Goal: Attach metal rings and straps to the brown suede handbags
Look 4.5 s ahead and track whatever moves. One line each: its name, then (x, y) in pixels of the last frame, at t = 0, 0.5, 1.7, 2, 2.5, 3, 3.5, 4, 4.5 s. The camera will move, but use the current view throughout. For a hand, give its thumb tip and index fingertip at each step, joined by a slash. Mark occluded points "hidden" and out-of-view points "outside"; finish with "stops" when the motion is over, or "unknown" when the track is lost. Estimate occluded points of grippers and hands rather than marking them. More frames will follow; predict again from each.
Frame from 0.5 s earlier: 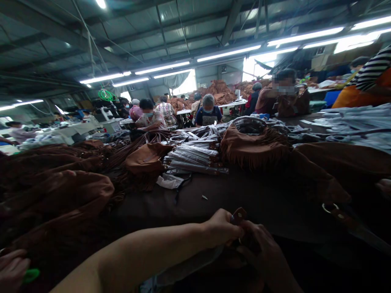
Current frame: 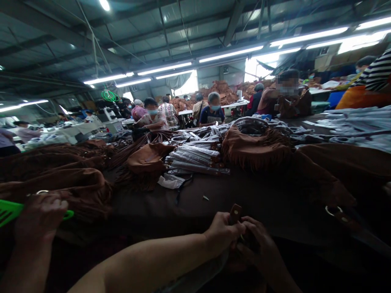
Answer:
plastic-wrapped leather strap: (211, 265) (213, 265) (207, 258) (213, 260) (207, 257) (208, 254) (207, 255) (214, 260) (205, 257)
metal ring: (243, 238) hidden hidden hidden (240, 232) (240, 233) (240, 232) stops
left hand: (248, 228)/(243, 234) (254, 240)/(250, 245) (248, 240)/(243, 244) (246, 236)/(244, 241) (243, 238)/(241, 241) (243, 234)/(240, 239) (244, 233)/(242, 240) (241, 236)/(243, 239) (240, 234)/(240, 237)
right hand: (240, 241)/(240, 227) (239, 252)/(241, 229) (238, 245)/(239, 232) (239, 243)/(240, 228) (239, 241)/(239, 231) (239, 242)/(239, 228) (239, 242)/(238, 229) (239, 236)/(239, 226) (239, 237)/(238, 228)

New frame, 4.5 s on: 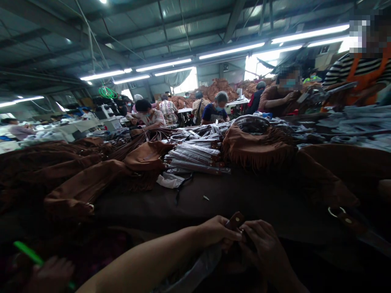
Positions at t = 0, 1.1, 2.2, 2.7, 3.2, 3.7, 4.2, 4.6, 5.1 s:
brown suede handbag: (232, 275) (235, 272) (234, 270) (229, 268) (216, 269) (212, 270) (213, 273) (213, 270) (215, 268)
plastic-wrapped leather strap: (206, 260) (213, 265) (210, 260) (199, 256) (198, 248) (197, 241) (196, 250) (198, 243) (169, 219)
left hand: (243, 237)/(242, 239) (244, 238)/(243, 244) (245, 235)/(240, 237) (240, 218)/(234, 225) unknown
right hand: (241, 238)/(240, 230) (238, 244)/(237, 231) (238, 241)/(237, 228) (241, 238)/(238, 231) (237, 238)/(237, 231) (236, 238)/(236, 232) (236, 239)/(238, 235) (235, 237)/(239, 233) (235, 232)/(237, 237)

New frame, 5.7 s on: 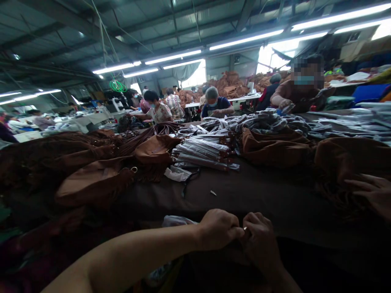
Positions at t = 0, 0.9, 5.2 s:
brown suede handbag: (223, 270) (212, 264) hidden
plastic-wrapped leather strap: (180, 221) (175, 209) hidden
left hand: (243, 232)/(239, 235) (236, 235)/(228, 232) unknown
right hand: (239, 224)/(245, 237) (226, 233)/(229, 234) unknown

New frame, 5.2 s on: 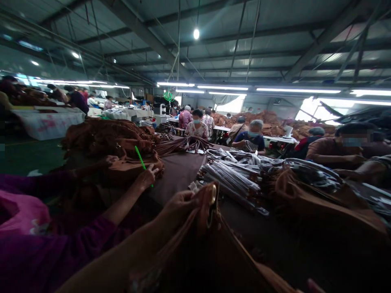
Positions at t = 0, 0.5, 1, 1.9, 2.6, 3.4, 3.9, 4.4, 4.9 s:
brown suede handbag: hidden hidden (213, 285) (217, 290) (216, 288) (217, 292) outside stops
metal ring: hidden hidden (220, 244) (222, 251) (220, 247) (221, 252) (222, 255) (220, 258) (221, 259)

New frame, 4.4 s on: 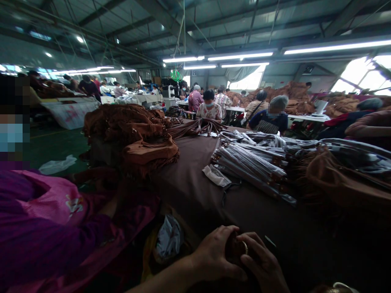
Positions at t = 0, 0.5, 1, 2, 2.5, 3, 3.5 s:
brown suede handbag: (238, 283) (238, 285) (238, 284) (235, 279) (238, 280) (238, 277) (229, 263)
metal ring: (242, 247) (243, 248) (242, 245) (239, 241) (241, 244) (243, 248) (234, 230)
left hand: (246, 283)/(240, 229) (246, 284)/(240, 230) (243, 277)/(239, 229) (244, 268)/(237, 228) (243, 270)/(242, 234) (244, 263)/(247, 236) (237, 245)/(236, 230)
right hand: (242, 253)/(236, 240) (240, 255)/(237, 242) (239, 239)/(232, 237) (240, 248)/(239, 254) (244, 237)/(241, 251) (244, 236)/(241, 254) (237, 220)/(235, 239)

